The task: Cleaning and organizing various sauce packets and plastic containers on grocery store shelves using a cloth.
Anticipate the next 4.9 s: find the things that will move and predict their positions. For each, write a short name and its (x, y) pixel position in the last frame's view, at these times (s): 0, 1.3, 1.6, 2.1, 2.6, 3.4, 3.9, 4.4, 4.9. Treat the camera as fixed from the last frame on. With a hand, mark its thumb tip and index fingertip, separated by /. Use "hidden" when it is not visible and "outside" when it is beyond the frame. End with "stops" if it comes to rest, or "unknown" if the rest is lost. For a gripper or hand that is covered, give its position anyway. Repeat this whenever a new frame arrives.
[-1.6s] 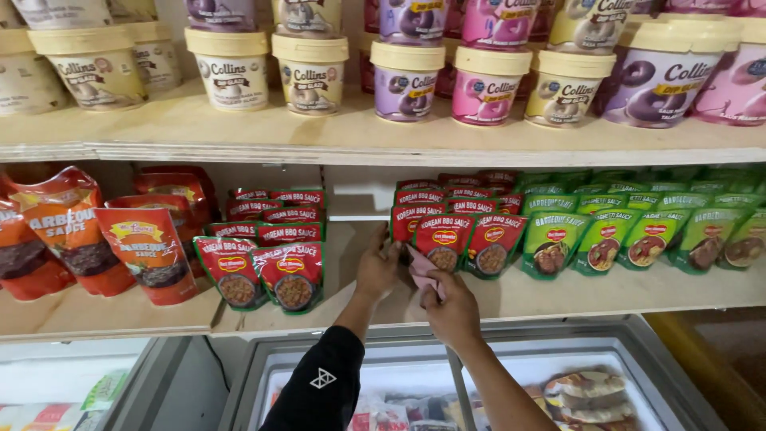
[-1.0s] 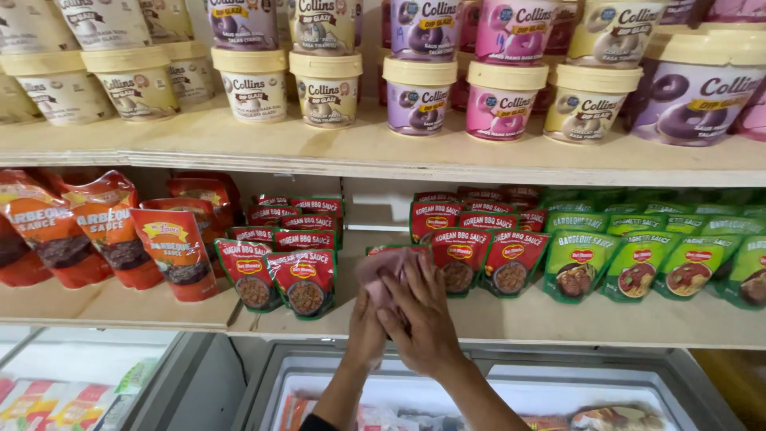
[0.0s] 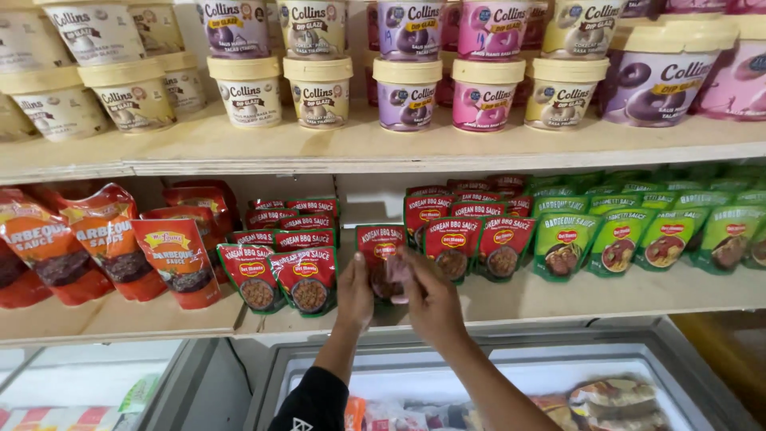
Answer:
pink cloth: (400, 273) (439, 278) (419, 277) (392, 276) (384, 276) (374, 275) (366, 279) stops
red Korean BBQ sauce pouch: (382, 260) (452, 286) (447, 314) (425, 276) (396, 283) (371, 245) (360, 220) (350, 218) (347, 217)
left hand: (357, 251)/(377, 257) (445, 280)/(449, 246) (420, 250)/(422, 230) (412, 259)/(403, 235) (396, 253)/(375, 249) (378, 287)/(374, 282) (378, 289)/(370, 277) (380, 292)/(373, 284) (385, 298)/(374, 278)
right hand: (400, 278)/(397, 252) (462, 277)/(418, 266) (450, 278)/(413, 271) (414, 290)/(447, 258) (406, 295)/(416, 276) (389, 261)/(403, 241) (378, 244)/(387, 227) (349, 242)/(368, 230) (348, 243)/(364, 229)

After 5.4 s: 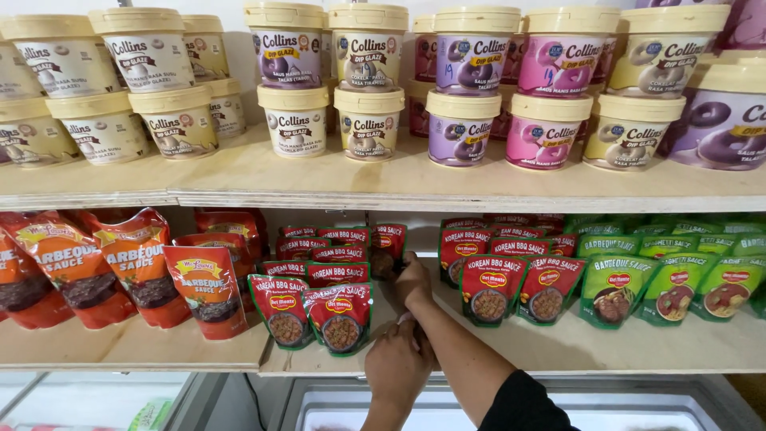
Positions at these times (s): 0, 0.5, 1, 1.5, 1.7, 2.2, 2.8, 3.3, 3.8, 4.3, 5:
pink cloth: (408, 322) (414, 326) (440, 351) (451, 296) (465, 283) (461, 266) (507, 353) (444, 321) (470, 351) (516, 342) (454, 316)
red Korean BBQ sauce pouch: (491, 289) (491, 289) (489, 289) (440, 317) (456, 327) (446, 319) (481, 354) (492, 328) (478, 317) (491, 323) (507, 290)
left hand: (422, 339)/(412, 318) (400, 312)/(408, 296) (473, 280)/(464, 272) (431, 298)/(452, 289) (448, 316)/(454, 294) (424, 298)/(440, 271) (456, 296)/(475, 299) (431, 278)/(460, 280) (452, 320)/(440, 292) (499, 333)/(495, 320) (472, 322)/(464, 330)
right hand: (380, 271)/(396, 264) (420, 324)/(412, 305) (453, 323)/(458, 318) (458, 289)/(475, 256) (457, 300)/(453, 272) (464, 323)/(464, 276) (482, 360)/(467, 311) (525, 314)/(501, 308) (519, 309)/(503, 313) (522, 331)/(502, 330) (490, 297)/(492, 288)

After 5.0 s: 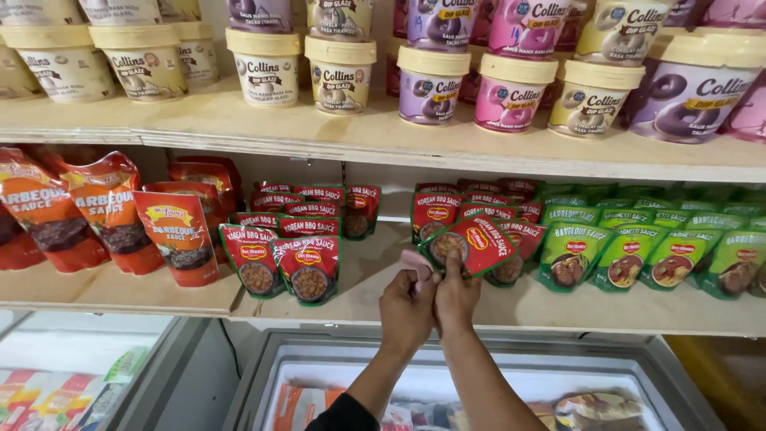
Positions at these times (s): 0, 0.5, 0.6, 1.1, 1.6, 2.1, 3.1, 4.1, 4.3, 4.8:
pink cloth: (416, 266) (398, 270) (385, 230) (397, 239) (411, 251) (411, 298) (395, 299) (424, 289) (434, 274) (454, 260)
red Korean BBQ sauce pouch: (469, 245) (449, 237) (428, 248) (426, 298) (413, 283) (391, 228) (353, 215) stops
red Korean BBQ sauce pouch: (436, 215) (436, 215) (436, 215) (436, 215) (436, 215) (436, 215) (436, 215) (436, 215) (437, 210) (417, 231)
left hand: (432, 271)/(424, 279) (385, 251)/(401, 251) (381, 229)/(391, 230) (431, 265)/(429, 262) (431, 248)/(406, 250) (400, 297)/(391, 301) (401, 296)/(391, 303) (410, 248)/(409, 234) (423, 229)/(393, 209) (406, 234)/(413, 242)
right hand: (452, 250)/(456, 243) (470, 234)/(460, 229) (451, 241)/(442, 237) (425, 282)/(422, 266) (403, 303)/(412, 280) (387, 254)/(410, 234) (367, 234)/(375, 224) (424, 277)/(418, 254) (442, 268)/(447, 256) (469, 253)/(476, 243)

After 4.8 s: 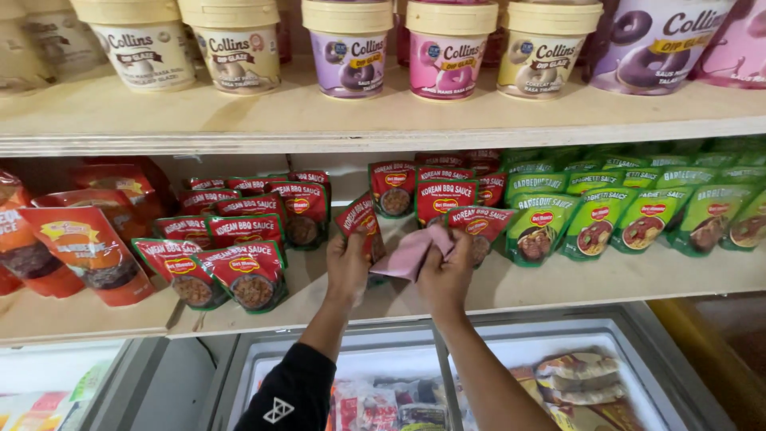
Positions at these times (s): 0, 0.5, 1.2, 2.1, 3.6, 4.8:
pink cloth: (413, 253) (419, 227) (298, 264) hidden (358, 314) hidden
red Korean BBQ sauce pouch: (361, 230) (387, 281) (407, 284) (359, 288) (304, 231) (298, 228)
left hand: (362, 227)/(372, 234) (376, 254)/(401, 259) (387, 245)/(395, 246) (315, 245)/(345, 263) (361, 303)/(353, 295) (363, 311)/(355, 304)
right hand: (428, 243)/(435, 232) (406, 220)/(412, 198) (394, 231)/(371, 232) (401, 259)/(396, 257) (315, 248)/(325, 251) (279, 250)/(279, 256)

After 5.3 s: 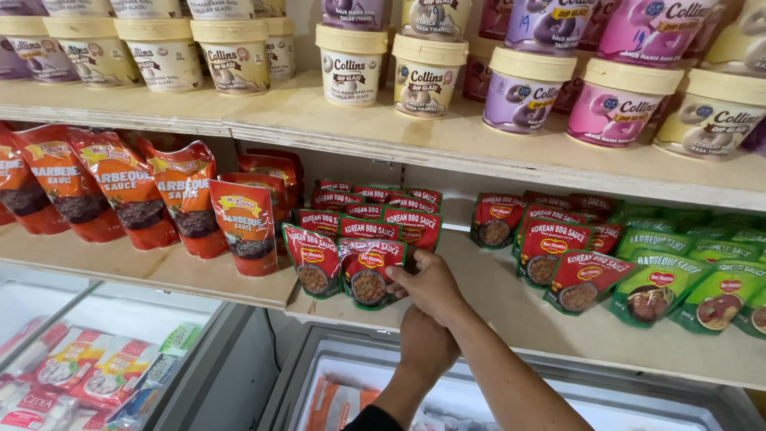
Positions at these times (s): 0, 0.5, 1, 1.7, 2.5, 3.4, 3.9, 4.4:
pink cloth: hidden (485, 338) (371, 312) (371, 312) hidden (559, 291) (526, 267) (508, 256)
red Korean BBQ sauce pouch: (497, 220) (497, 220) (497, 220) (497, 220) (497, 220) (493, 219) (492, 255) (478, 278)
left hand: (462, 323)/(453, 315) (464, 327)/(447, 296) (359, 295)/(321, 278) (344, 260)/(283, 244) (423, 305)/(426, 299) (473, 221)/(464, 221) (475, 257)/(480, 247) (473, 256)/(492, 243)
right hand: (389, 265)/(389, 261) (386, 273)/(410, 267) (393, 294)/(415, 275) (381, 292)/(394, 276) (431, 305)/(426, 306) (521, 297)/(525, 286) (499, 292)/(502, 271) (502, 274)/(496, 250)

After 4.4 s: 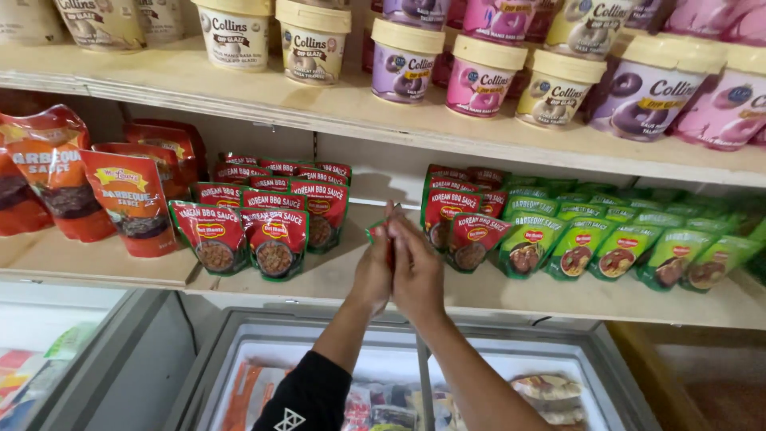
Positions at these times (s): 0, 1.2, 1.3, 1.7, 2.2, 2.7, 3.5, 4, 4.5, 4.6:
pink cloth: (391, 215) (472, 248) (466, 245) (441, 233) (414, 219) (390, 208) (412, 293) (397, 298) stops
red Korean BBQ sauce pouch: (383, 245) (398, 246) (418, 254) (406, 247) (399, 251) (406, 247) (397, 242) (342, 241) (328, 237) (329, 237)
left hand: (378, 225)/(399, 215) (362, 208)/(385, 211) (376, 210)/(397, 220) (389, 210)/(399, 230) (370, 208)/(383, 220) (376, 218)/(374, 219) (401, 293)/(390, 281) (406, 288)/(394, 282) stops
right hand: (402, 240)/(398, 219) (449, 259)/(440, 256) (459, 238)/(442, 231) (430, 231)/(415, 226) (423, 231)/(410, 228) (429, 231)/(417, 232) (408, 251)/(408, 246) (356, 246)/(356, 237) (341, 244)/(345, 241) (341, 244)/(344, 239)

